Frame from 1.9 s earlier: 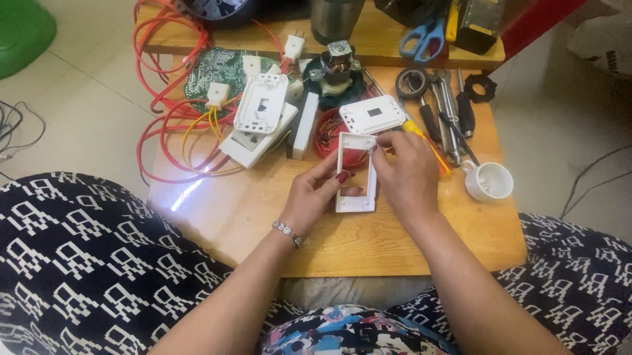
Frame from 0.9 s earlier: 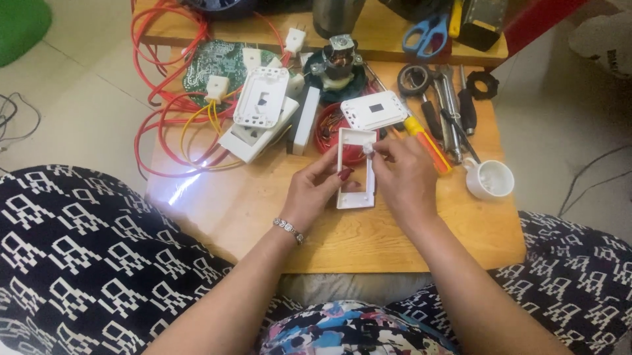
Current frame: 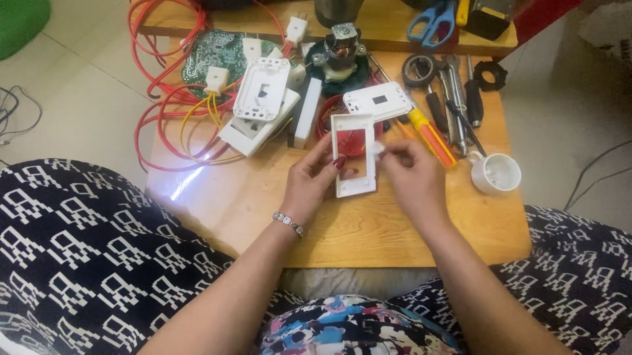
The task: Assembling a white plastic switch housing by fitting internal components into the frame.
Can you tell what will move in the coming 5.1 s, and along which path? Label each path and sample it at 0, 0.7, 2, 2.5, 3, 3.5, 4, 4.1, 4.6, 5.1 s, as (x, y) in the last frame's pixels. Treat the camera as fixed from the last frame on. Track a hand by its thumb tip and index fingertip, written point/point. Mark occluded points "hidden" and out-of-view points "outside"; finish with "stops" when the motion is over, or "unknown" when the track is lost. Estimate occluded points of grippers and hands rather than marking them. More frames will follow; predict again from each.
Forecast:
small white wad: (377, 149) (367, 146) (375, 145) (371, 151) (374, 164) (370, 172) (373, 167) (374, 166) (374, 160) (369, 167)
left hand: (343, 163)/(332, 132) (350, 165)/(338, 136) (347, 164)/(338, 138) (347, 164)/(337, 138) (344, 166)/(333, 141) (351, 169)/(343, 141) (357, 179)/(353, 153) (356, 177)/(355, 153) stops
right hand: (381, 158)/(382, 148) (374, 152)/(368, 144) (378, 151)/(379, 148) (373, 154)/(376, 148) (377, 167)/(379, 164) (377, 178)/(380, 174) (384, 169)/(386, 164) (385, 168)/(388, 160) (374, 170)/(380, 163) (367, 178)/(372, 174)

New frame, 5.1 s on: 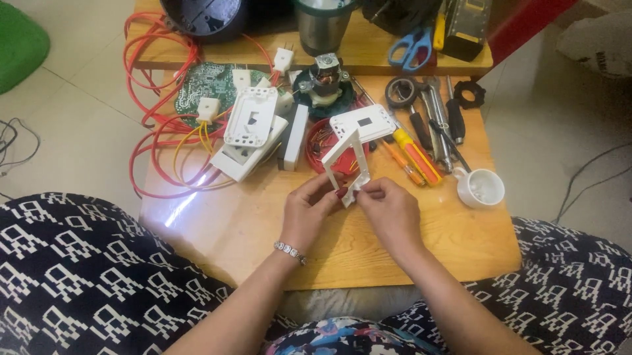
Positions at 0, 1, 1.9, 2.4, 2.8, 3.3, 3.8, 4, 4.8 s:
small white wad: (357, 186) (350, 194) (347, 198) (349, 193) (363, 177) (360, 177) (360, 177) (349, 187) (346, 187)
right hand: (356, 198)/(361, 193) (353, 204)/(355, 199) (353, 208)/(354, 204) (351, 204)/(355, 198) (366, 187)/(368, 182) (364, 188)/(366, 180) (364, 186)/(367, 178) (351, 197)/(353, 189) (349, 197)/(349, 189)

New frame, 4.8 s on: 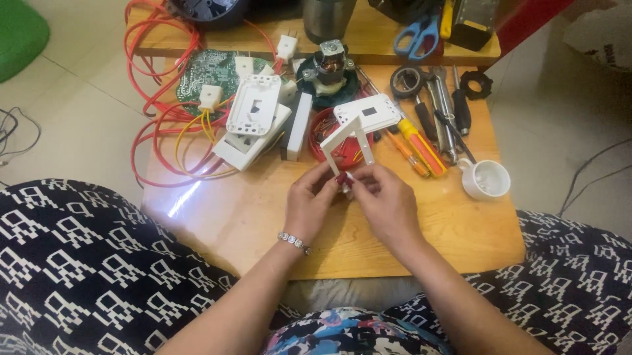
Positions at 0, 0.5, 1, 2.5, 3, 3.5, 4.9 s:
white rectangular plastic switch frame: (348, 155) (349, 162) (350, 173) (357, 190) (357, 187) stops
small white wad: (350, 177) (337, 177) (336, 186) (341, 158) (337, 158) (340, 155) (355, 156)
left hand: (344, 180)/(341, 159) (329, 171)/(329, 152) (327, 176)/(317, 137) (346, 201)/(335, 151) stops
right hand: (352, 187)/(352, 179) (343, 188)/(341, 180) (346, 191)/(336, 181) (345, 167)/(346, 159) (337, 171)/(338, 161) (345, 167)/(345, 162) (357, 159)/(359, 155)

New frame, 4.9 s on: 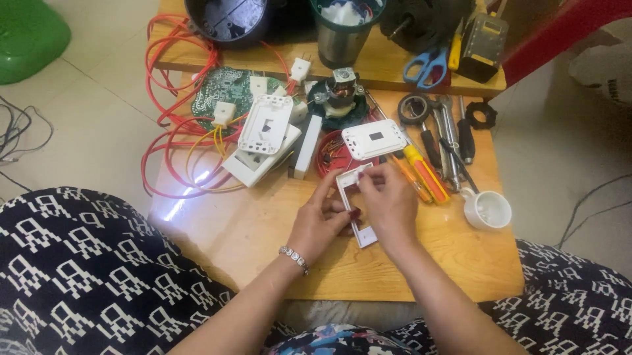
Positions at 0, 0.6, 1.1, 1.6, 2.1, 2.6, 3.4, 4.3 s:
small white wad: (360, 177) (359, 176) (364, 166) (361, 163) (346, 172) (345, 176) (341, 179) (362, 173)
left hand: (350, 216)/(339, 170) (349, 215)/(339, 169) (349, 212)/(335, 166) (345, 204)/(323, 162) (342, 208)/(329, 164) stops
right hand: (363, 180)/(365, 175) (361, 181)/(363, 177) (367, 178)/(371, 172) (362, 170)/(365, 160) (349, 177)/(350, 173) (347, 181)/(348, 176) (343, 183)/(345, 179) (367, 175)/(367, 169)

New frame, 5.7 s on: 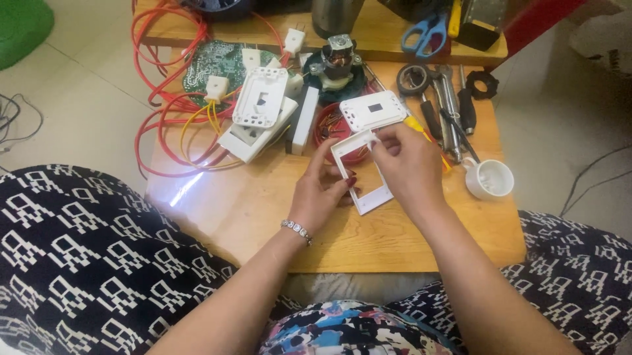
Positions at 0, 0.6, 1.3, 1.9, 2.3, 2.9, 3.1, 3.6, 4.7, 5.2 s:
right hand: (376, 149)/(377, 143) (375, 147)/(376, 141) (377, 149)/(377, 141) (379, 151)/(379, 144) (378, 138)/(381, 130) (376, 146)/(379, 135) (379, 148)/(382, 137) (376, 148)/(379, 138) (375, 148)/(375, 139) (377, 160)/(371, 145)

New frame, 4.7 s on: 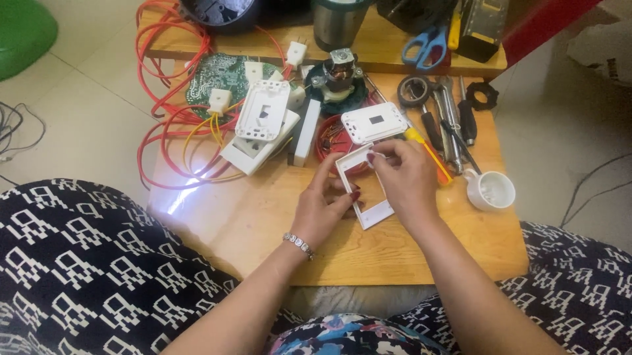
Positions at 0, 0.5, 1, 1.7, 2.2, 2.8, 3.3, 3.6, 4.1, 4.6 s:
white rectangular plastic switch frame: (365, 185) (366, 186) (365, 187) (366, 188) (364, 186) (359, 174) (333, 166) (352, 185) (368, 191) (344, 186)
small white wad: (372, 154) (372, 162) (373, 159) (374, 165) (373, 162) (397, 155) (342, 174) (361, 152) (381, 149) (373, 155)
left hand: (355, 197)/(341, 152) (353, 197)/(340, 151) (352, 199)/(342, 152) (353, 198)/(343, 153) (353, 196)/(340, 151) (339, 179)/(317, 144) (325, 170)/(326, 143) (340, 183)/(348, 155) (363, 191)/(377, 161) (364, 193)/(366, 168)
right hand: (375, 161)/(375, 152) (377, 173)/(372, 159) (378, 163)/(377, 153) (379, 167)/(377, 161) (379, 163)/(377, 158) (408, 159)/(404, 146) (350, 173)/(339, 159) (373, 155)/(362, 143) (396, 149)/(381, 142) (381, 165)/(377, 151)

